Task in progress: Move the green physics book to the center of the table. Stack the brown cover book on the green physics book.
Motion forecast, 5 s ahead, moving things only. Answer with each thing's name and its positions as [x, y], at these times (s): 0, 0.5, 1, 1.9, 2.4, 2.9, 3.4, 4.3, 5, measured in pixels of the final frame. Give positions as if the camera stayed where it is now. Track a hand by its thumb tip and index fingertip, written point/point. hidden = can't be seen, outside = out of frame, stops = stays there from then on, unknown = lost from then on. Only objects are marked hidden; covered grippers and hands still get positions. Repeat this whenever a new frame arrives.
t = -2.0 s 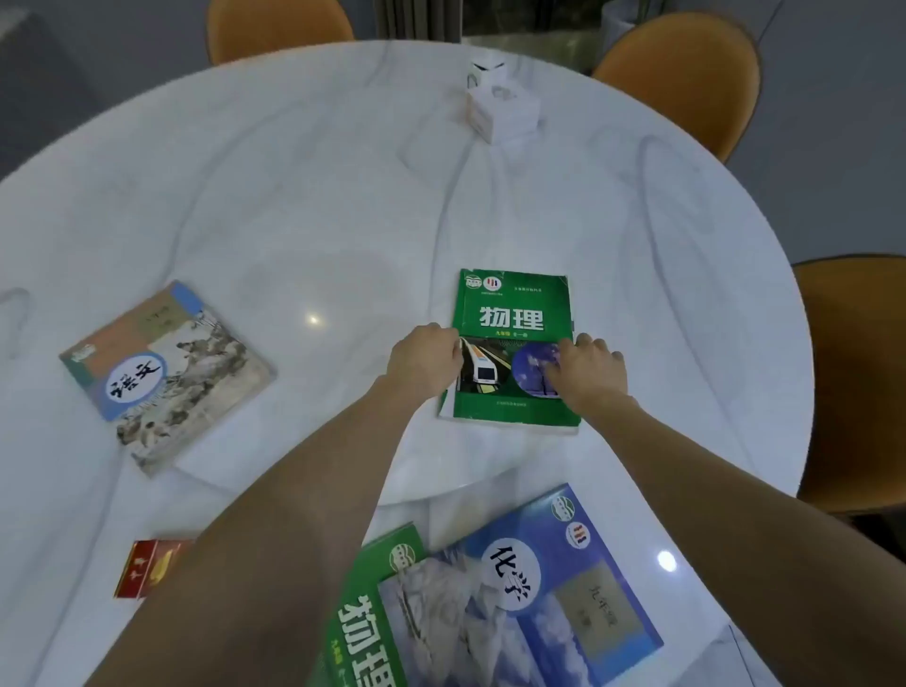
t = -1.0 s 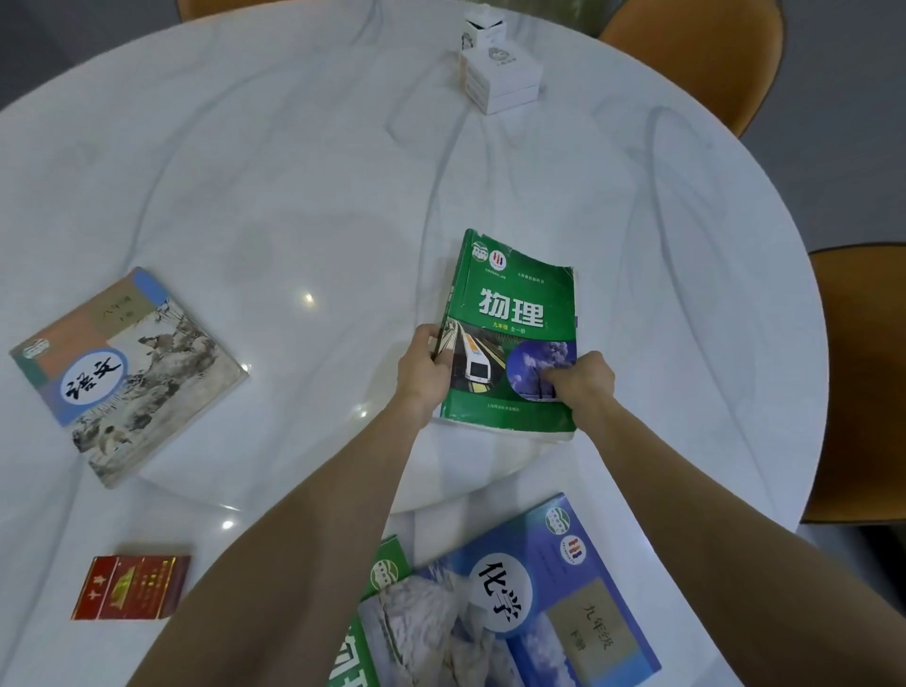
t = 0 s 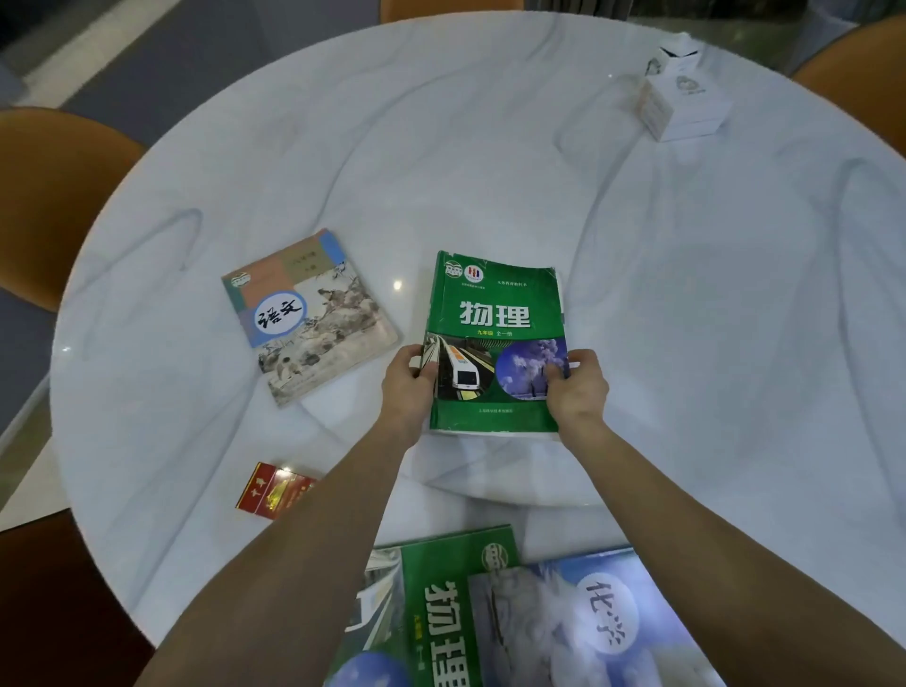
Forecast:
dark green physics textbook: [495, 344] [494, 364] [491, 364] [491, 364] [491, 364] [491, 364] [491, 364] hidden hidden
brown Chinese language textbook: [310, 316] [310, 316] [310, 316] [310, 316] [304, 316] [306, 317] [314, 312] [491, 356] [495, 364]
left hand: [429, 364]/[429, 352] [426, 382]/[425, 374] [403, 388]/[395, 377] [249, 358]/[241, 352] [264, 342]/[252, 335] [241, 339]/[229, 315] [236, 324]/[231, 301] [431, 347]/[425, 323] [429, 366]/[427, 363]
right hand: [558, 367]/[566, 359] [550, 394]/[562, 387] [521, 381]/[521, 357] [348, 320]/[363, 315] [344, 305]/[367, 291] [343, 319]/[367, 311] [370, 307]/[387, 303] [551, 371]/[560, 368] [557, 389]/[558, 408]

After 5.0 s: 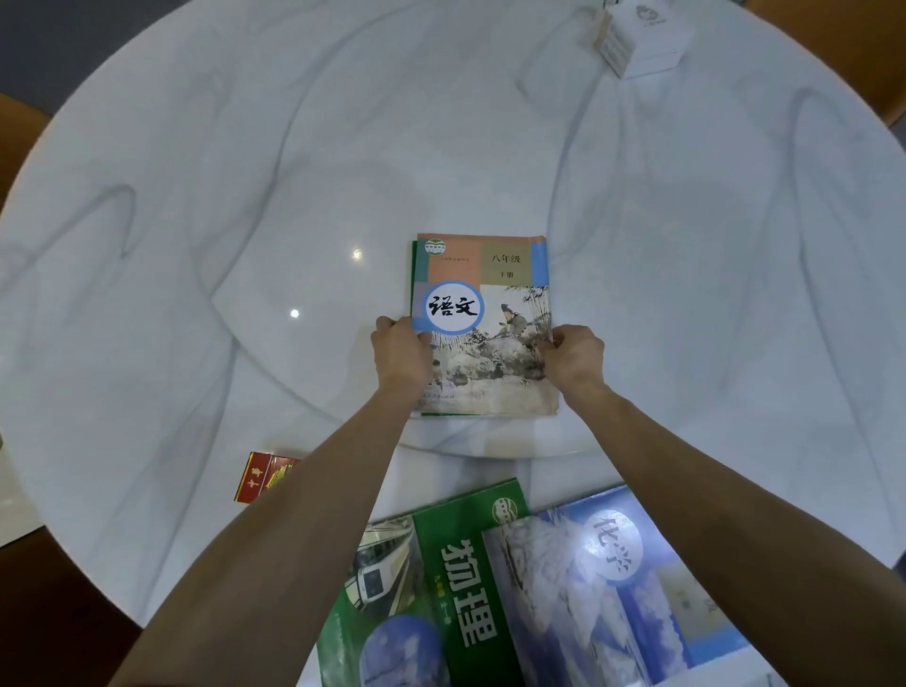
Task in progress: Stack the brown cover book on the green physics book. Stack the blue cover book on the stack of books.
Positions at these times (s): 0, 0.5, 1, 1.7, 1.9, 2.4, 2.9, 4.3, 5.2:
blue chemistry textbook: [609, 591] [609, 591] [609, 591] [609, 591] [609, 591] [609, 591] [619, 592] [484, 315] [484, 323]
left hand: [416, 333]/[413, 331] [419, 340]/[412, 347] [416, 340]/[409, 340] [500, 389]/[495, 372] [537, 421]/[536, 400] [588, 519]/[577, 490] [596, 511]/[608, 499] [409, 309]/[409, 298] [407, 328]/[409, 338]
right hand: [548, 343]/[551, 361] [549, 340]/[545, 345] [549, 342]/[551, 346] [589, 413]/[598, 401] [622, 463]/[626, 459] [667, 642]/[674, 637] [657, 667]/[670, 669] [552, 303]/[547, 290] [548, 317]/[543, 317]

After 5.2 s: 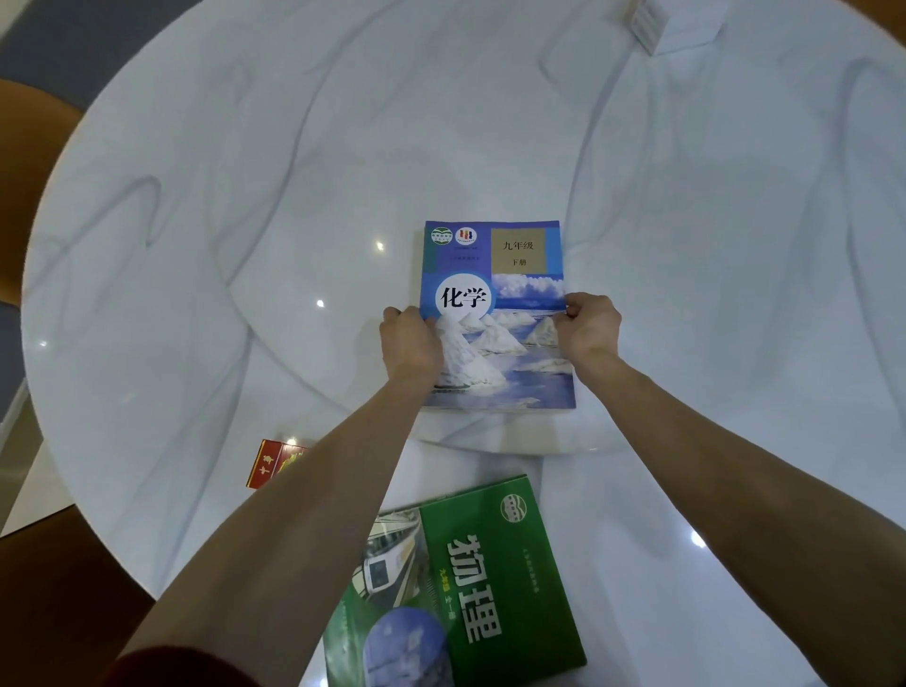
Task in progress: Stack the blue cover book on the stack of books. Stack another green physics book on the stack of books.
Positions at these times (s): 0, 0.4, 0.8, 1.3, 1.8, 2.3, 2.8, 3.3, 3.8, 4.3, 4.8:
lighter green physics textbook: [439, 592] [439, 592] [439, 592] [439, 592] [439, 592] [447, 593] [442, 605] [464, 562] [496, 476] [515, 358] [498, 302]
left hand: [417, 319]/[420, 329] [418, 320]/[417, 331] [419, 328]/[411, 326] [427, 417]/[425, 403] [419, 512]/[419, 480] [427, 535]/[429, 493] [407, 554]/[428, 533] [402, 514]/[416, 488] [417, 443]/[424, 416] [435, 341]/[431, 316] [428, 293]/[430, 274]
right hand: [564, 309]/[559, 309] [572, 316]/[560, 318] [573, 331]/[577, 327] [558, 435]/[563, 430] [524, 603]/[531, 612] [482, 672]/outside [493, 682]/[513, 679] [548, 612]/[567, 592] [593, 500]/[604, 470] [601, 343]/[605, 324] [571, 288]/[563, 276]

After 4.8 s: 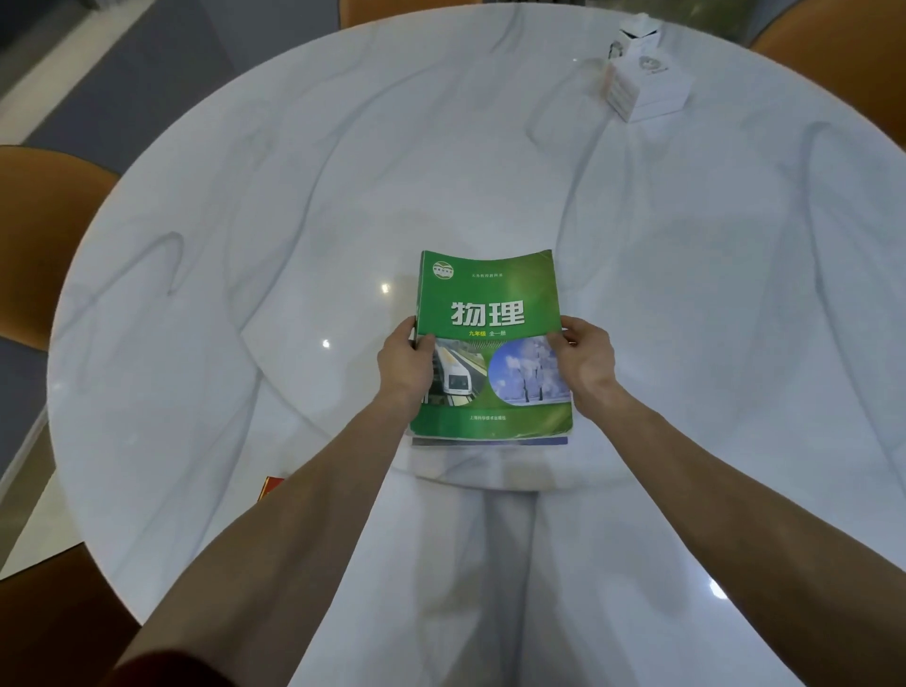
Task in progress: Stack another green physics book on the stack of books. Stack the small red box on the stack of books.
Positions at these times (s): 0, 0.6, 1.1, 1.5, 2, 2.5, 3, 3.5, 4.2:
small red box: [272, 489] [272, 489] [272, 489] [272, 489] [272, 489] [272, 489] [290, 504] [282, 456] [530, 353]
left hand: [424, 337]/[426, 319] [430, 347]/[424, 352] [429, 346]/[423, 351] [418, 346]/[412, 339] [332, 384]/[326, 358] [277, 483]/[236, 450] [324, 524]/[275, 499] [308, 480]/[270, 433] [539, 401]/[524, 320]
right hand: [556, 331]/[550, 320] [559, 347]/[553, 360] [560, 349]/[552, 357] [556, 342]/[560, 333] [432, 363]/[437, 350] [311, 449]/[308, 432] [291, 492]/[303, 481] [297, 439]/[296, 424] [558, 354]/[557, 332]

